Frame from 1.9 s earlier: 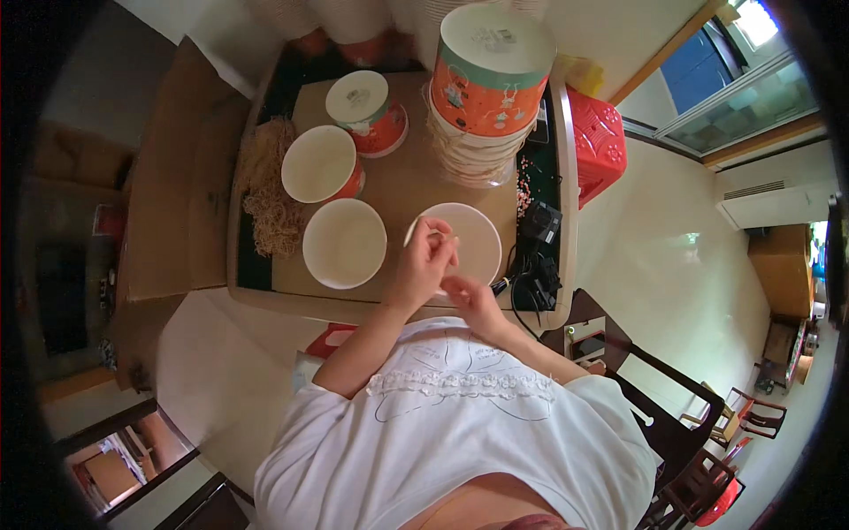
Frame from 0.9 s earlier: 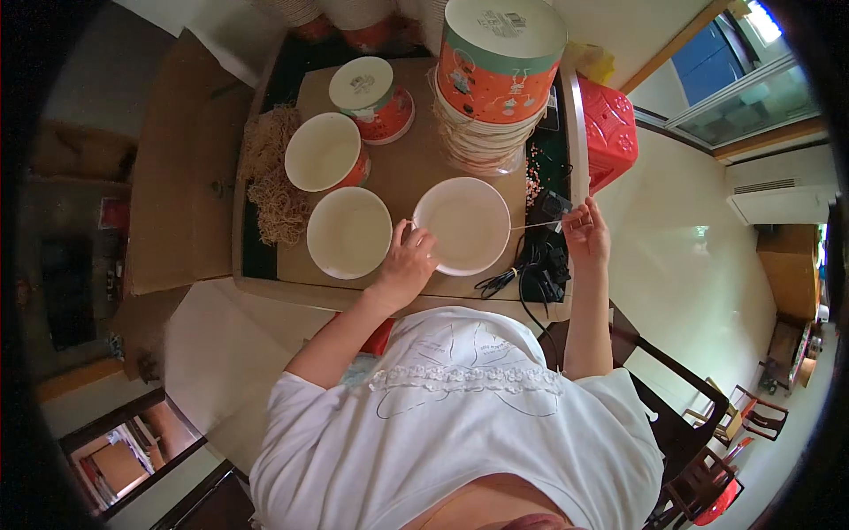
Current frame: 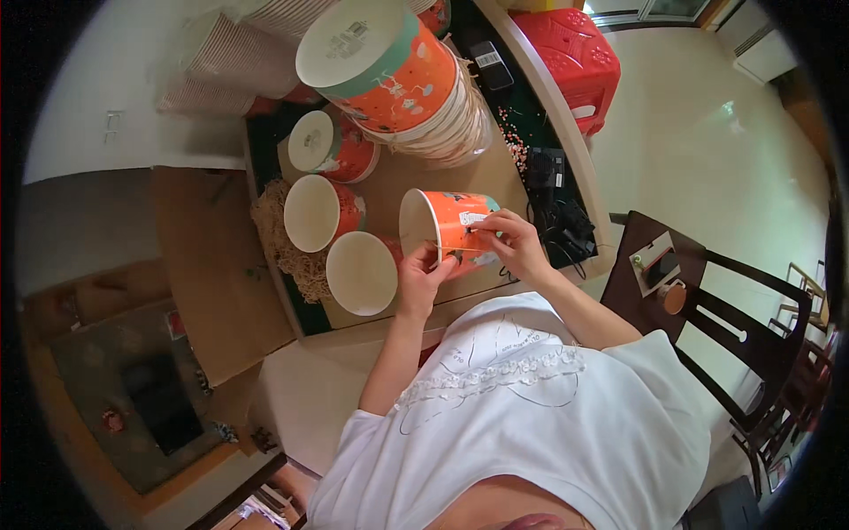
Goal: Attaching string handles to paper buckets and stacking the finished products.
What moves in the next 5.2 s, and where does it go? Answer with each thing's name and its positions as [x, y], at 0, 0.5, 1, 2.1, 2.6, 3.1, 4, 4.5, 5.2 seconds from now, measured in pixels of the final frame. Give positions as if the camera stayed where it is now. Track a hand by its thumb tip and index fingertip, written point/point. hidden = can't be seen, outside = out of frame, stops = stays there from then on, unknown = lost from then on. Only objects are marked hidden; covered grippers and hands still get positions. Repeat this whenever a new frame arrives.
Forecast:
orange and green paper bucket: [448, 228] [455, 213] [438, 220] [447, 210] [448, 205] [449, 205] [445, 216] stops
beige string handle: [459, 246] [458, 238] [459, 234] [469, 231] [470, 226] [474, 227] [489, 225] [484, 221] [473, 217]
left hand: [451, 260]/[448, 246] [465, 240]/[460, 225] [466, 237]/[460, 224] [478, 233]/[472, 219] [474, 229]/[470, 214] [480, 230]/[475, 214] [481, 224]/[481, 221] [477, 224]/[473, 219] [466, 224]/[464, 222]
right hand: [484, 234]/[476, 226] [479, 235]/[477, 229] [474, 239]/[477, 234] [489, 226]/[490, 222] [489, 233]/[488, 229] [489, 222]/[494, 216] [499, 230]/[499, 224] [489, 204]/[482, 201] [482, 218]/[485, 215]

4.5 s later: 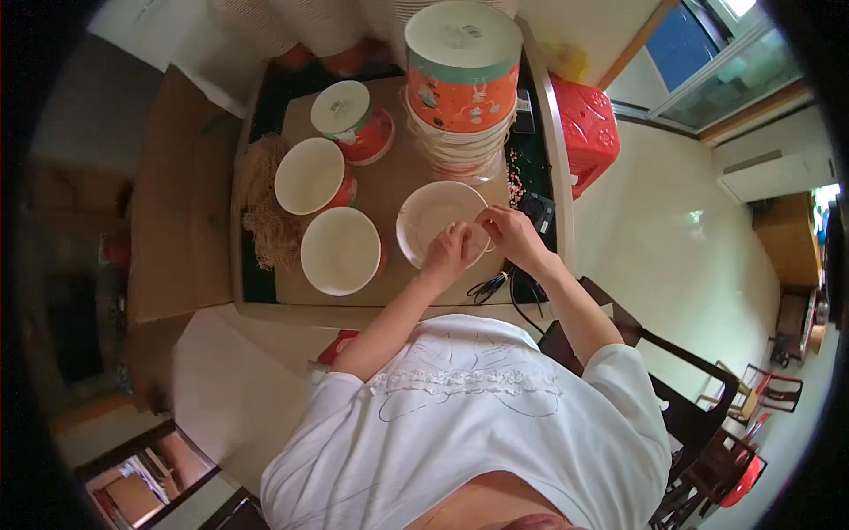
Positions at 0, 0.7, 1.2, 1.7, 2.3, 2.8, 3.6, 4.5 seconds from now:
beige string handle: [476, 238] [467, 232] [471, 248] [463, 236] [469, 245] [473, 245] [462, 232] [464, 223]
left hand: [467, 240]/[465, 235] [461, 236]/[460, 233] [458, 237]/[457, 231] [466, 250]/[463, 249] [468, 253]/[464, 249] [470, 257]/[466, 255] [462, 230]/[463, 232] [466, 241]/[472, 228]
right hand: [488, 225]/[483, 220] [473, 236]/[476, 234] [478, 229]/[478, 229] [463, 237]/[468, 221] [475, 248]/[473, 237] [474, 247]/[474, 235] [466, 230]/[465, 225] [469, 220]/[470, 217]

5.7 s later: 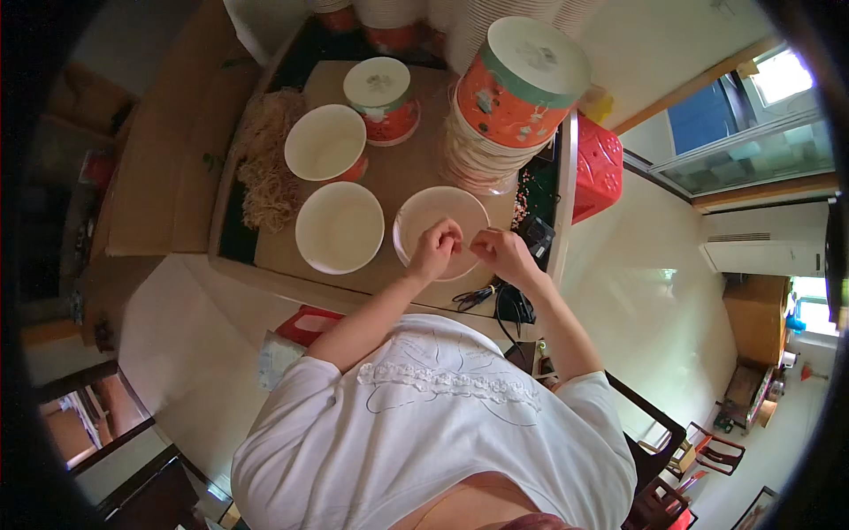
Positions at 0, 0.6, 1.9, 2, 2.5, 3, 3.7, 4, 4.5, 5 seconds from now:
orange and green paper bucket: [442, 232] [442, 232] [442, 232] [442, 232] [442, 232] [442, 232] [442, 232] [442, 232] [441, 242] [464, 253]
beige string handle: [464, 250] [473, 248] [464, 246] [461, 247] [458, 246] [460, 248] [455, 248] [452, 247] [413, 204] [434, 208]
left hand: [457, 236]/[457, 238] [476, 259]/[471, 250] [459, 243]/[463, 244] [456, 241]/[461, 243] [453, 245]/[454, 245] [453, 244]/[454, 243] [455, 242]/[452, 247] [449, 238]/[445, 238] [410, 193]/[413, 183] [429, 194]/[433, 208]
right hand: [477, 250]/[479, 246] [479, 246]/[479, 242] [468, 249]/[468, 250] [467, 250]/[467, 250] [463, 256]/[467, 249] [464, 255]/[466, 249] [463, 256]/[466, 251] [459, 256]/[463, 252] [485, 236]/[489, 234] [512, 229]/[510, 231]

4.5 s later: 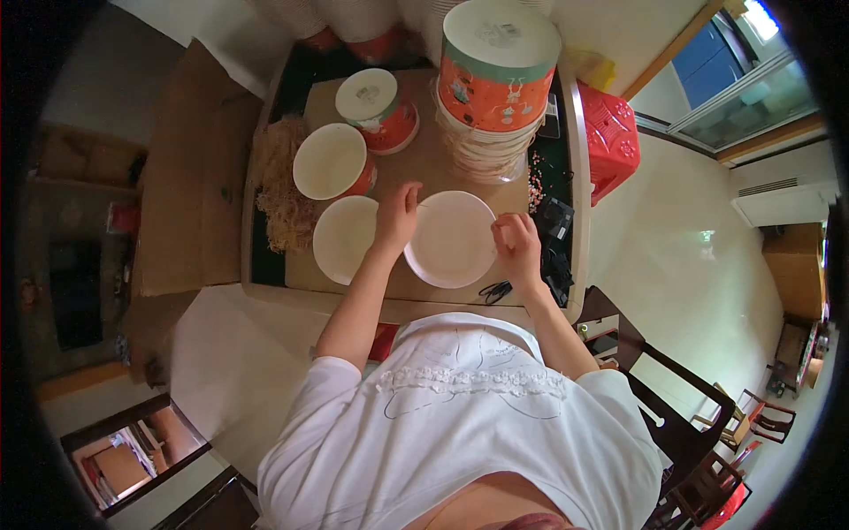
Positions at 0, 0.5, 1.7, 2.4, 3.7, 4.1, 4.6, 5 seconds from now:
orange and green paper bucket: [451, 238] [476, 246] [447, 262] [456, 277] outside outside outside [518, 4]
beige string handle: [422, 205] [444, 206] [388, 243] [393, 251] outside hidden hidden hidden
left hand: [418, 195]/[420, 185] [437, 193]/[445, 206] [359, 221]/[388, 220] [362, 218]/[391, 225] outside outside [393, 6]/[435, 10] [399, 44]/[438, 36]
right hand: [498, 226]/[502, 223] [525, 214]/[524, 217] [514, 279]/[516, 272] [504, 295]/[509, 278] outside [608, 30]/[603, 6] [572, 87]/[568, 75] [588, 67]/[585, 57]

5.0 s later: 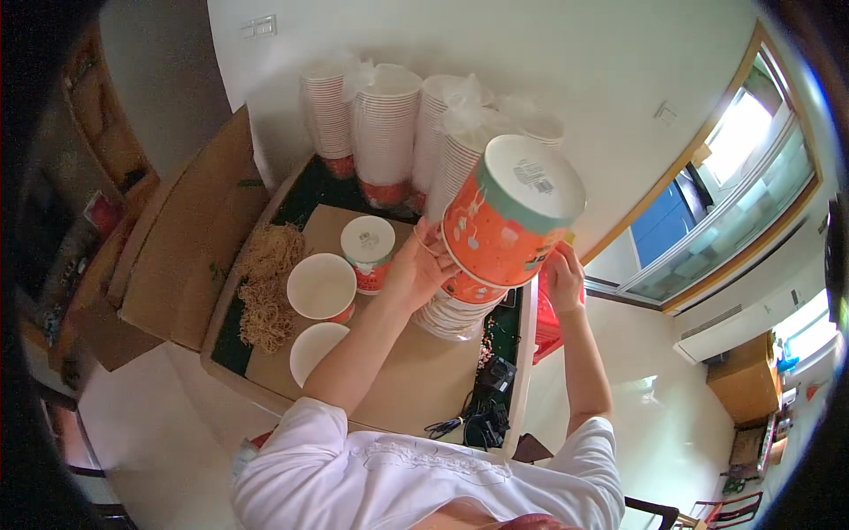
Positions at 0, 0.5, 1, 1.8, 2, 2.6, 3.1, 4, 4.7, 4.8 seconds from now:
orange and green paper bucket: [512, 215] [510, 240] [534, 208] [483, 246] stops
orange and green paper bucket: [322, 355] [322, 355] [322, 355] [322, 355] [322, 355] [344, 367] [369, 357] stops
beige string handle: hidden hidden hidden hidden hidden hidden hidden [224, 264] [361, 420] [370, 434]
left hand: [419, 220]/[446, 220] [432, 232]/[451, 237] [451, 227]/[465, 219] [430, 276]/[438, 285] [427, 291]/[431, 293] [368, 399]/[373, 392] [296, 344]/[297, 342] [199, 257]/[203, 260] [358, 430]/[357, 424] [370, 447]/[368, 443]
right hand: [549, 257]/[548, 250] [537, 257]/[541, 240] [569, 237]/[552, 246] [519, 268]/[515, 281] [533, 279]/[534, 277] [505, 268]/[500, 250] [645, 441]/[644, 472] [573, 527]/outside [370, 397]/[357, 403] [379, 401]/[367, 410]

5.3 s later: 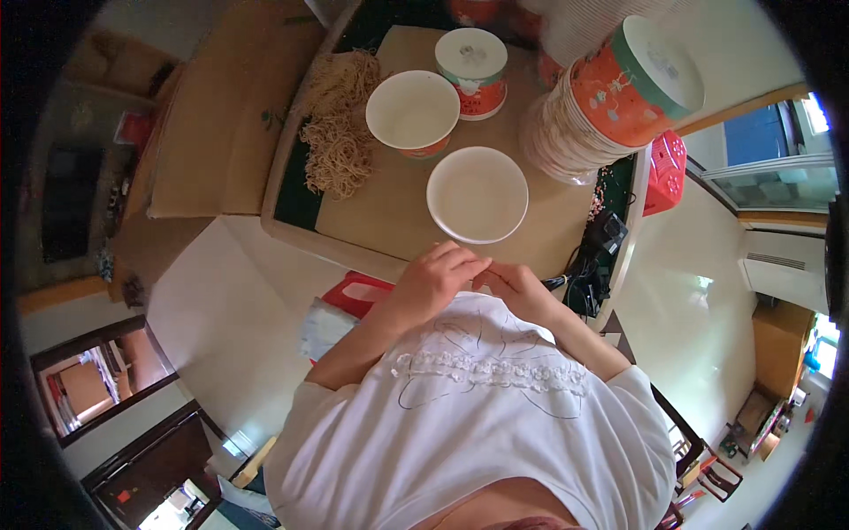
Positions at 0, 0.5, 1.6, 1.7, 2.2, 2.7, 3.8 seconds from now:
orange and green paper bucket: [478, 195] [478, 195] [478, 195] [478, 195] [467, 217] [466, 215] [460, 212]
left hand: [469, 275]/[481, 256] [465, 253]/[469, 268] [472, 273]/[467, 270] [463, 253]/[465, 247] [466, 243]/[472, 232] [459, 242]/[464, 212] [476, 231]/[484, 219]
right hand: [486, 275]/[479, 282] [488, 272]/[491, 270] [482, 273]/[487, 271] [487, 268]/[491, 267] [491, 247]/[495, 241] [487, 236]/[492, 231] [489, 233]/[494, 228]

